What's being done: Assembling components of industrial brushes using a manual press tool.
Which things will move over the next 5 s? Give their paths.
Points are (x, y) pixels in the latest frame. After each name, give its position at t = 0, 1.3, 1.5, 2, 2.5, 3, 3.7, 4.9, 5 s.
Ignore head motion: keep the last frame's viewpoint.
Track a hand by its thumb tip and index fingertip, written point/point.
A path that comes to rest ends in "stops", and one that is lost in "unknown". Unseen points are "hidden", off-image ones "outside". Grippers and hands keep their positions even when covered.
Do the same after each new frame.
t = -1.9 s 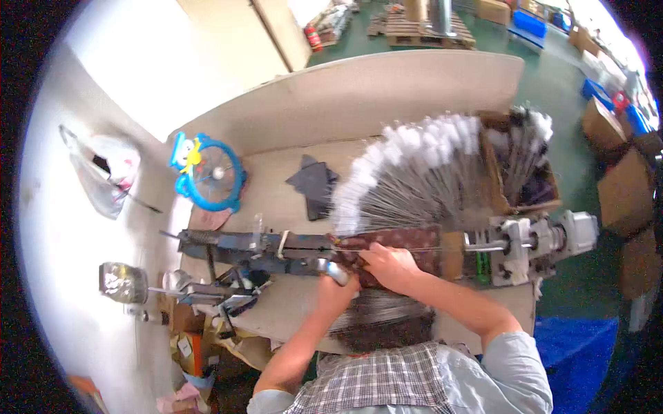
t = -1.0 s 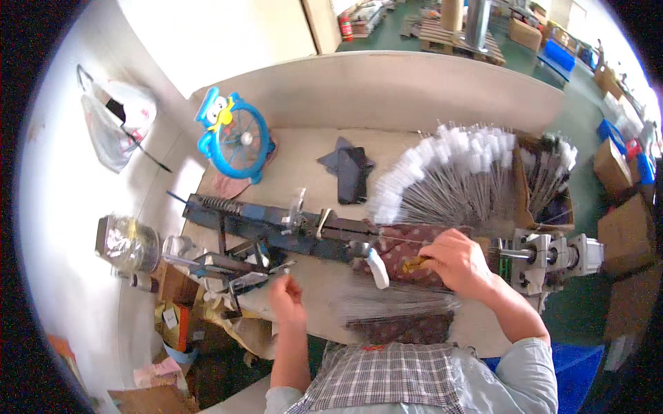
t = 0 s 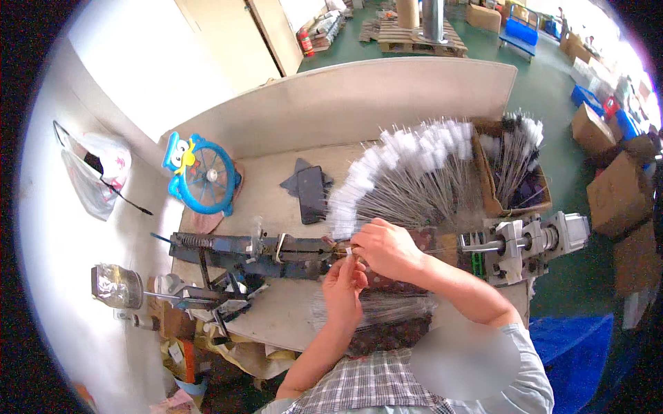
white-wrapped clamp lever: (333, 278) (333, 278) (333, 278) (333, 278) (333, 278) (333, 278) (333, 278) (350, 284) (357, 276)
slotted brass guide block: (341, 249) (337, 250) (340, 250) (341, 249) (342, 249) (341, 247) (360, 258) stops
white bristle tuft: (349, 252) (336, 251) (338, 253) (341, 254) (341, 254) (338, 252) (358, 251) stops
left hand: (348, 258)/(354, 259) (345, 257)/(346, 262) (344, 257)/(347, 256) (347, 257)/(350, 254) (347, 258)/(350, 256) (346, 253)/(351, 257) (332, 267)/(352, 258) (343, 276)/(349, 277) (372, 270)/(375, 274)
right hand: (359, 252)/(359, 247) (361, 265)/(354, 251) (362, 263)/(356, 249) (363, 260)/(359, 243) (366, 264)/(360, 249) (361, 263)/(355, 248) (392, 271)/(387, 261) (431, 294)/(422, 287) (427, 293)/(420, 285)

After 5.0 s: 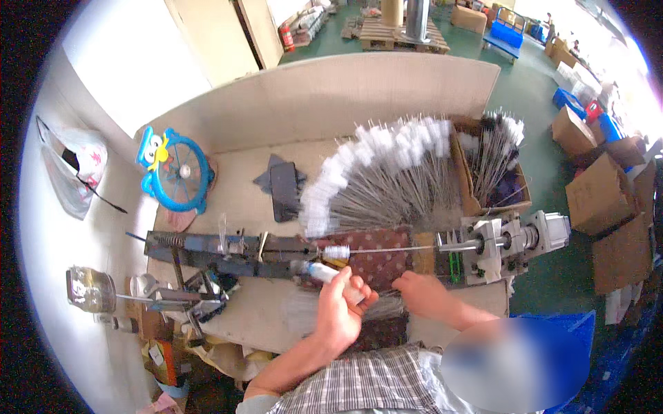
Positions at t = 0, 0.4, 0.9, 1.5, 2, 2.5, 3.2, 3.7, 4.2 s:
white-wrapped clamp lever: (331, 277) (276, 283) (276, 283) (276, 283) (321, 282) (307, 276) (314, 278) stops
slotted brass guide block: (335, 263) (335, 263) (335, 263) hidden hidden (327, 256) (338, 278) (358, 251) (338, 243)
wire brush stem: (383, 249) (383, 249) (358, 271) hidden hidden hidden hidden hidden hidden
wire brush stem: hidden (422, 208) (422, 222) (409, 247) (374, 255) (408, 257) stops
white bristle tuft: (337, 253) (337, 253) (347, 275) hidden hidden hidden hidden hidden hidden
white bristle tuft: hidden hidden hidden hidden hidden hidden (237, 291) (350, 254) (319, 247)
left hand: (347, 270)/(350, 274) (291, 297)/(307, 307) (412, 244)/(410, 237) (311, 297)/(309, 288) (325, 278)/(315, 287) (326, 280)/(317, 277) (228, 296)/(234, 297) (344, 263)/(352, 263) (320, 256)/(325, 256)
right hand: (405, 292)/(398, 285) (472, 246)/(462, 239) (435, 228)/(430, 214) (320, 261)/(324, 258) (320, 254)/(319, 253) (338, 263)/(330, 251) (351, 281)/(338, 270) (369, 253)/(365, 242) (352, 246)/(353, 239)

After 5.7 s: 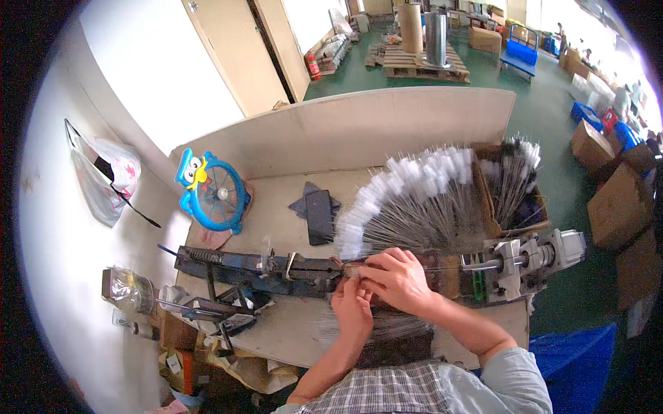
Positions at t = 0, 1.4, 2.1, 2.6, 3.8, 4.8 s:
slotted brass guide block: (352, 268) (361, 268) (370, 277) (370, 277) (370, 277) hidden
wire brush stem: hidden hidden hidden hidden (472, 184) (435, 264)
white bristle tuft: (352, 272) (349, 276) (386, 274) (386, 274) (386, 274) hidden
left hand: (354, 278)/(355, 278) (351, 274)/(358, 272) (321, 309)/(322, 299) (206, 340)/(215, 337) (408, 309)/(410, 308) (325, 306)/(332, 306)
right hand: (370, 283)/(363, 270) (382, 278)/(381, 264) (415, 317)/(414, 314) (432, 308)/(432, 306) (504, 255)/(499, 247) (351, 279)/(356, 275)

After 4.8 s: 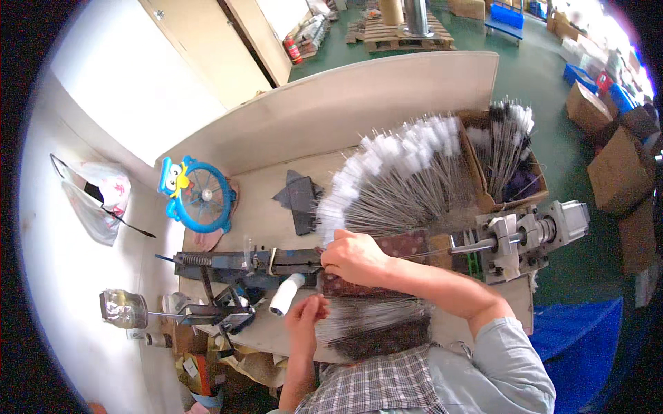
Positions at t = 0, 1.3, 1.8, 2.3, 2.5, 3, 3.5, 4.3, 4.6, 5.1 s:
slotted brass guide block: hidden hidden (354, 280) (364, 259) (374, 256) (383, 267) (342, 256) (339, 265) stops
wire brush stem: (404, 257) (390, 273) stops
white bristle tuft: hidden hidden (258, 308) (348, 268) (364, 261) (349, 261) (339, 262) (331, 265) (332, 263) (340, 264)
left hand: (309, 300)/(318, 300) (300, 293)/(301, 296) (252, 313)/(258, 314) (346, 278)/(353, 276) (362, 267)/(367, 265) (349, 267)/(354, 264) (339, 268)/(345, 270) (311, 272)/(332, 264) (330, 270)/(337, 267) (336, 268)/(338, 269)
right hand: (329, 272)/(334, 267) (361, 280)/(354, 273) (368, 282)/(353, 273) (374, 260)/(372, 249) (385, 257)/(382, 247) (392, 266)/(389, 256) (347, 259)/(349, 254) (336, 274)/(339, 259) (343, 275)/(336, 261) (349, 275)/(341, 259)

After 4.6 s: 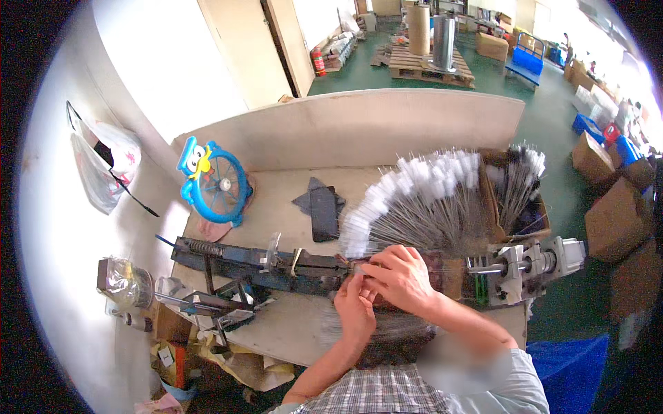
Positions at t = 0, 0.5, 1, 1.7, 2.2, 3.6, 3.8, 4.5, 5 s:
white-wrapped clamp lever: (352, 296) (352, 296) (352, 296) (352, 296) (352, 296) (352, 296) (352, 296) (361, 299) (313, 293)
slotted brass guide block: (361, 272) (360, 270) (356, 267) (362, 265) (362, 268) (374, 282) stops
white bristle tuft: (358, 270) (368, 274) (353, 275) (358, 275) (362, 276) (381, 271) stops
left hand: (354, 276)/(361, 274) (361, 276)/(362, 276) (344, 277)/(354, 273) (362, 274)/(362, 269) (364, 275)/(362, 270) (248, 323)/(258, 325) (209, 335)/(214, 334) (365, 312)/(360, 296) (353, 313)/(374, 323)
right hand: (370, 282)/(367, 268) (375, 283)/(371, 266) (369, 282)/(363, 270) (377, 280)/(375, 268) (377, 279)/(374, 267) (415, 319)/(414, 316) (418, 320)/(418, 316) (432, 313)/(435, 310) (452, 319)/(448, 310)

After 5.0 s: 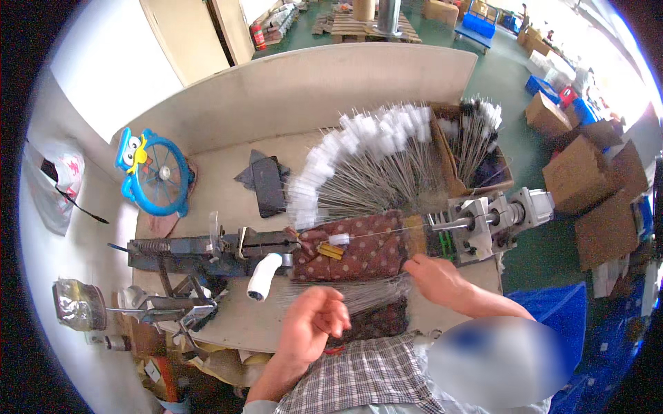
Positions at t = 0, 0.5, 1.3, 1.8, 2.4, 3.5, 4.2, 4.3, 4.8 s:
white-wrapped clamp lever: (264, 275) (264, 275) (264, 275) (286, 278) (312, 271) (306, 274) stops
slotted brass guide block: (330, 250) (330, 250) (330, 250) (330, 250) (330, 250) (340, 259) (346, 279) (349, 263) (368, 239)
wire brush stem: (379, 233) (362, 234) hidden hidden hidden hidden hidden hidden hidden
wire brush stem: hidden (407, 196) (342, 246) (380, 237) (354, 238) stops
white bristle tuft: hidden hidden hidden hidden hidden hidden (239, 292) (273, 287) (349, 240)
left hand: (312, 291)/(338, 298) (413, 232)/(411, 217) (343, 266)/(340, 254) (272, 264)/(290, 264) (318, 267)/(316, 264) (218, 328)/(221, 322) (236, 296)/(241, 296) (271, 294)/(277, 296) (348, 247)/(354, 246)
right hand: (421, 282)/(415, 272) (460, 226)/(454, 216) (358, 249)/(357, 241) (308, 247)/(313, 244) (349, 277)/(343, 268) (346, 262)/(342, 250) (362, 277)/(350, 269) (365, 258)/(354, 249) (381, 238)/(377, 227)

